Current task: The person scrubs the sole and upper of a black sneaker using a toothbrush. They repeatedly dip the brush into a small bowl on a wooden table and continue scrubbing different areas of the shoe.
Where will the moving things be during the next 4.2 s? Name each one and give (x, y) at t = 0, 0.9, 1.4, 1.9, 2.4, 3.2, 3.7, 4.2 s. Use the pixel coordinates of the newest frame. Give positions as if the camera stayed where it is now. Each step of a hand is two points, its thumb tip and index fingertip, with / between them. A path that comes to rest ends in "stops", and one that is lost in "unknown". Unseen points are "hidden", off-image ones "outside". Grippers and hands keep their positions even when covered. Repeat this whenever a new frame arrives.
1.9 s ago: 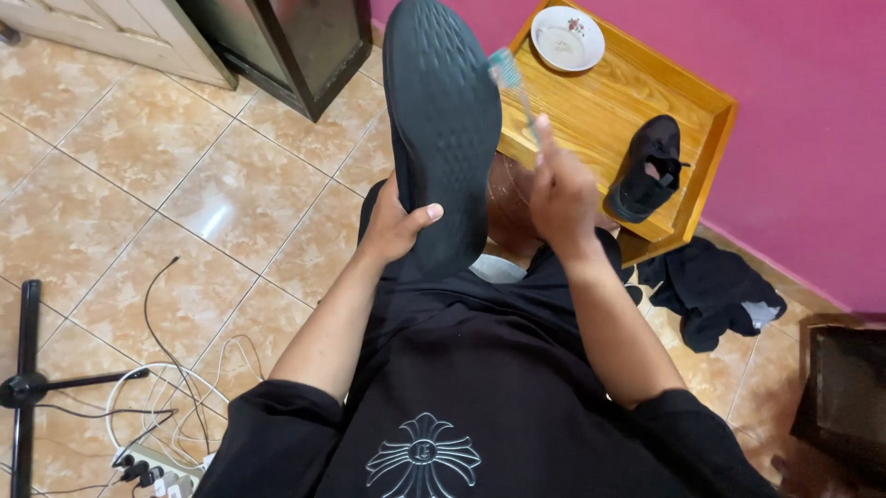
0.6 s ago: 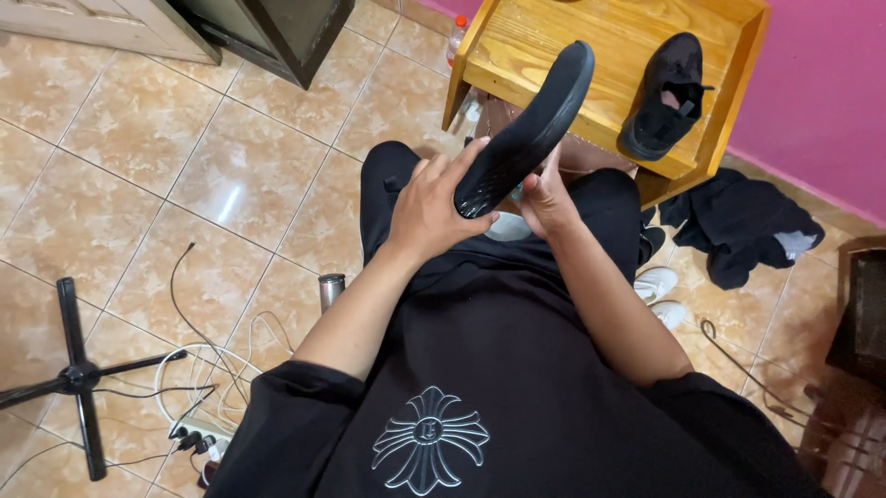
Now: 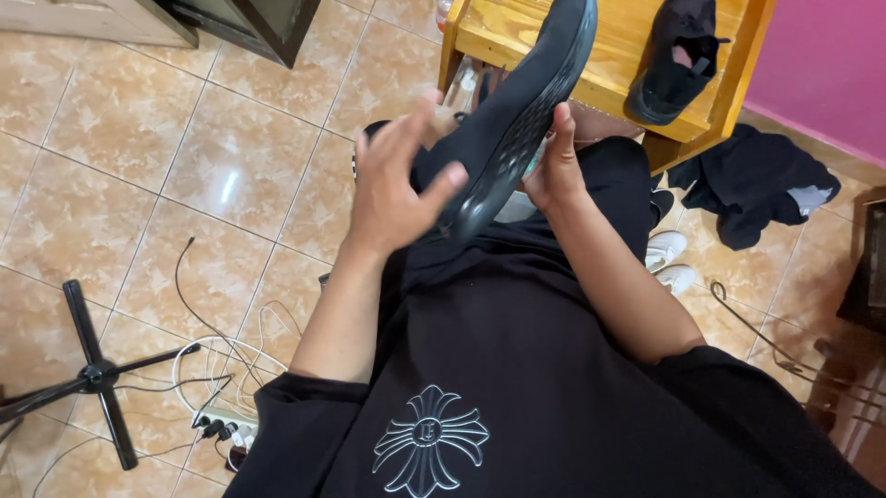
black sneaker: (515, 122) (458, 102) (464, 95) (471, 104) (472, 118) (546, 122) (584, 127) (585, 141)
teal toothbrush: (534, 160) (501, 164) (478, 208) (484, 206) (505, 169) (612, 103) (651, 98) (658, 105)
left hand: (467, 169)/(435, 94) (428, 156)/(420, 134) (432, 160)/(425, 138) (435, 167)/(428, 143) (435, 169)/(429, 140) (38, 323)/outside unknown
right hand: (562, 105)/(514, 96) (534, 191)/(525, 192) (539, 223)/(516, 227) (536, 222)/(517, 223) (539, 200)/(537, 219) (574, 139)/(603, 148) (617, 134)/(628, 124) (621, 142)/(640, 156)

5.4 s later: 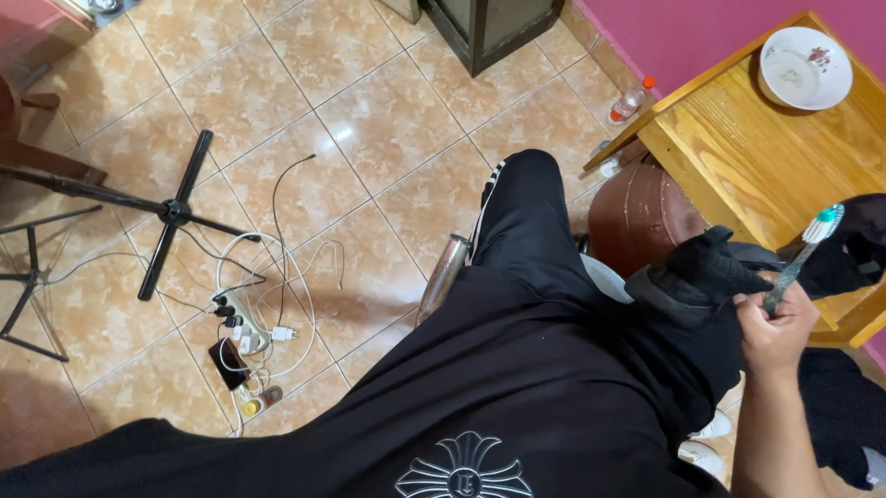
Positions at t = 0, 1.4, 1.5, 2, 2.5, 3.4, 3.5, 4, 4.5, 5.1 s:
black sneaker: (699, 284) (620, 191) (600, 178) (589, 173) (571, 178) (553, 180) (554, 176) (552, 183) (560, 166) (572, 166)
teal toothbrush: (795, 266) (770, 179) (721, 201) (653, 213) (615, 226) (595, 223) (606, 207) (603, 210) (627, 186) (644, 201)
left hand: (33, 269)/(39, 252) (622, 173)/(616, 161) (602, 150)/(596, 144) (597, 127)/(584, 143) (576, 116)/(566, 123) (539, 104)/(553, 109) (539, 104)/(551, 108) (547, 109)/(560, 115) (554, 105)/(560, 102) (573, 116)/(571, 106)
right hand: (744, 291)/(752, 294) (746, 231)/(724, 211) (718, 252)/(694, 234) (674, 264)/(670, 254) (656, 261)/(646, 263) (655, 229)/(624, 221) (672, 219)/(664, 183) (663, 227)/(652, 204) (717, 222)/(713, 249) (702, 238)/(689, 222)

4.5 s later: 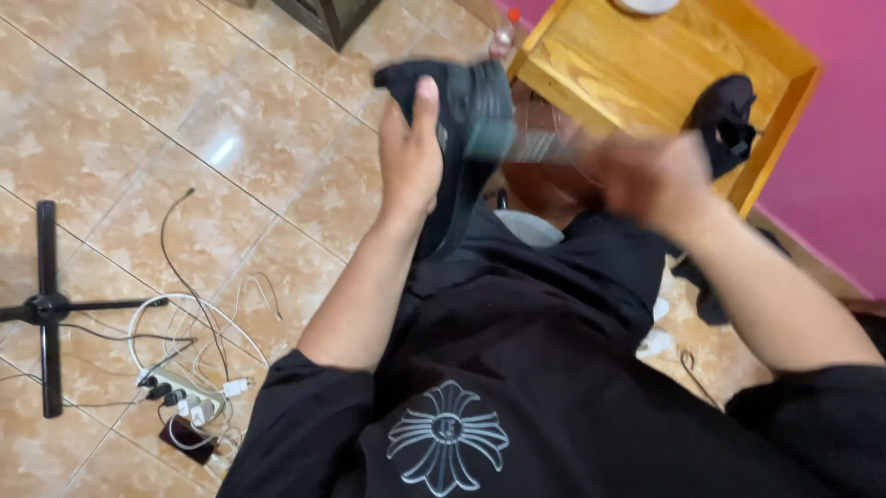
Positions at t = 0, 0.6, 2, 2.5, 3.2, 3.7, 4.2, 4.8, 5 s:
black sneaker: (454, 145) (466, 142) (457, 176) (445, 166) (447, 152) (447, 151) (451, 163) stops
teal toothbrush: (526, 144) (546, 155) (531, 172) (507, 153) (492, 174) (500, 181) (503, 202) (501, 186) (497, 204)
left hand: (424, 84)/(430, 75) (448, 90)/(443, 77) (438, 92)/(439, 89) (410, 81)/(417, 81) (420, 75)/(432, 78) (418, 75)/(428, 78) (424, 83)/(435, 86) (425, 85)/(429, 91) (424, 89)/(448, 97)
right hand: (618, 157)/(622, 184) (609, 178)/(593, 165) (583, 193)/(566, 168) (570, 176)/(546, 148) (532, 184)/(525, 155) (571, 181)/(536, 169) (569, 199)/(539, 191) (571, 196)/(550, 186) (551, 204)/(525, 191)

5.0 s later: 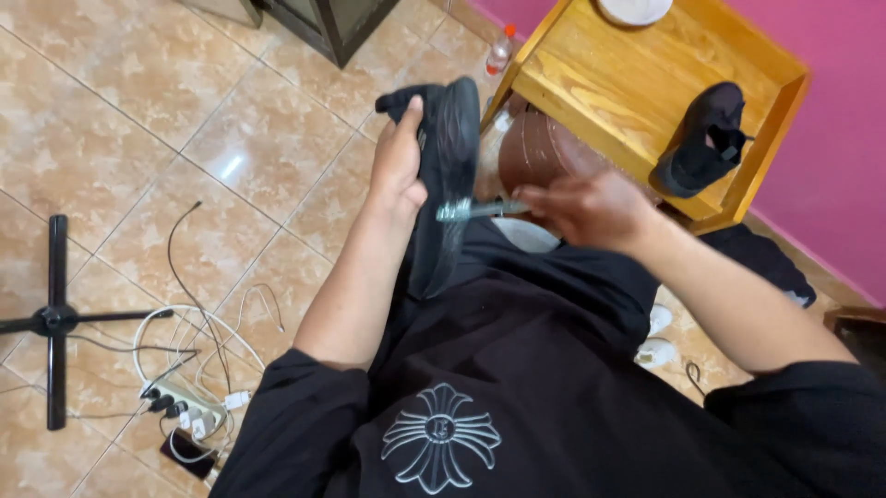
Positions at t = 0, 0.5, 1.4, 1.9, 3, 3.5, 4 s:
black sneaker: (443, 173) (435, 172) (445, 159) (419, 143) (417, 132) (419, 49) (471, 96)
teal toothbrush: (490, 209) (487, 180) (474, 165) (531, 148) (490, 168) (580, 157) (674, 34)
left hand: (418, 99)/(442, 107) (401, 91)/(432, 101) (407, 82)/(440, 87) (373, 81)/(400, 82) (404, 88)/(386, 107) (405, 47)/(407, 36) (373, 121)/(407, 98)
right hand: (543, 208)/(517, 196) (540, 194)/(523, 184) (519, 187)/(508, 164) (548, 188)/(546, 172) (515, 216)/(502, 184) (569, 183)/(585, 155) (681, 59)/(679, 40)

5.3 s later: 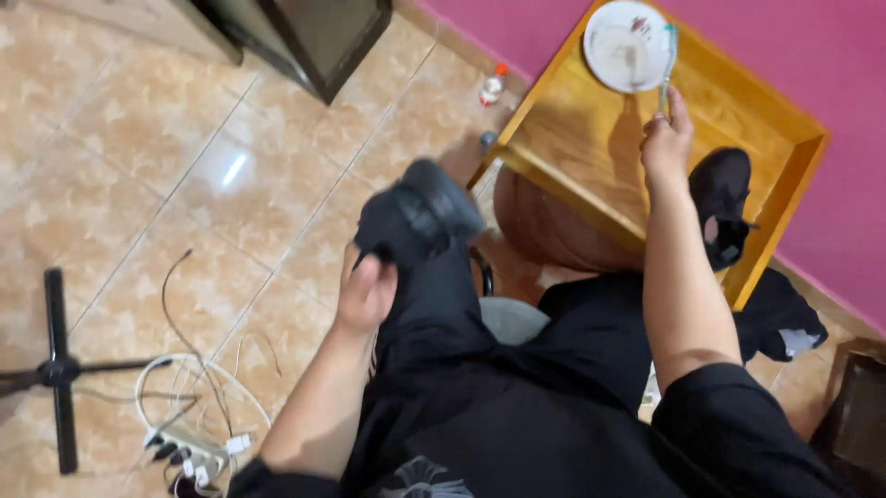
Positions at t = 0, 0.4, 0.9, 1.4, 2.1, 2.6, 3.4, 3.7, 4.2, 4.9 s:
black sneaker: (415, 219) (417, 231) (489, 355) (628, 322) (663, 342) (597, 359) (427, 252) (424, 233) (450, 242) (450, 232)
teal toothbrush: (666, 75) (593, 224) (657, 280) (715, 359) (788, 414) (746, 364) (529, 285) (528, 298) (535, 263) (517, 280)
left hand: (372, 260)/(381, 217) (464, 279)/(415, 243) (493, 383)/(493, 370) (600, 423)/(613, 396) outside (565, 455)/(574, 359) (361, 227)/(397, 203) (322, 224)/(355, 190) (345, 247)/(390, 201) (347, 235)/(392, 196)
right hand: (658, 120)/(670, 84) (597, 260)/(601, 231) (565, 350)/(610, 324) (614, 382)/(653, 390) (667, 407)/(709, 423) (645, 418)/(685, 390) (544, 333)/(543, 335) (538, 346)/(539, 296) (528, 319)/(540, 277) (512, 335)/(523, 289)

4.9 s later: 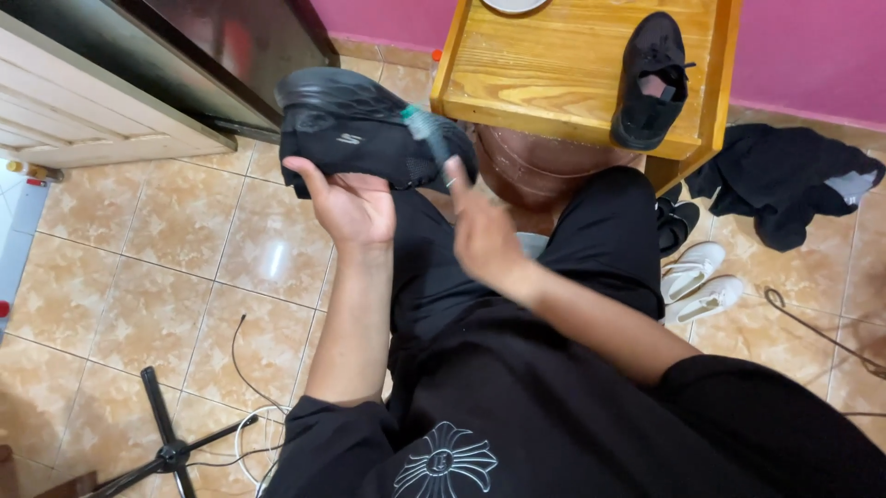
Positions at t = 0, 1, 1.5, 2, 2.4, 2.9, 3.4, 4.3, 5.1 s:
black sneaker: (371, 133) (343, 139) (342, 142) (341, 149) (352, 154) (337, 148) (336, 142) (356, 140) (377, 143)
teal toothbrush: (438, 149) (458, 159) (462, 162) (464, 174) (463, 180) (454, 165) (468, 166) (461, 180) (404, 143)
left hand: (286, 154)/(313, 118) (235, 161)/(271, 127) (235, 160)/(270, 132) (237, 160)/(278, 139) (235, 154)/(285, 157) (240, 168)/(269, 142) (238, 164)/(266, 135) (272, 156)/(295, 126) (318, 155)/(343, 125)
right hand: (459, 202)/(444, 154) (486, 209)/(475, 166) (486, 210)/(478, 167) (490, 221)/(478, 183) (483, 230)/(474, 189) (456, 226)/(463, 176) (470, 226)/(479, 179) (459, 233)/(470, 187) (423, 216)/(416, 155)

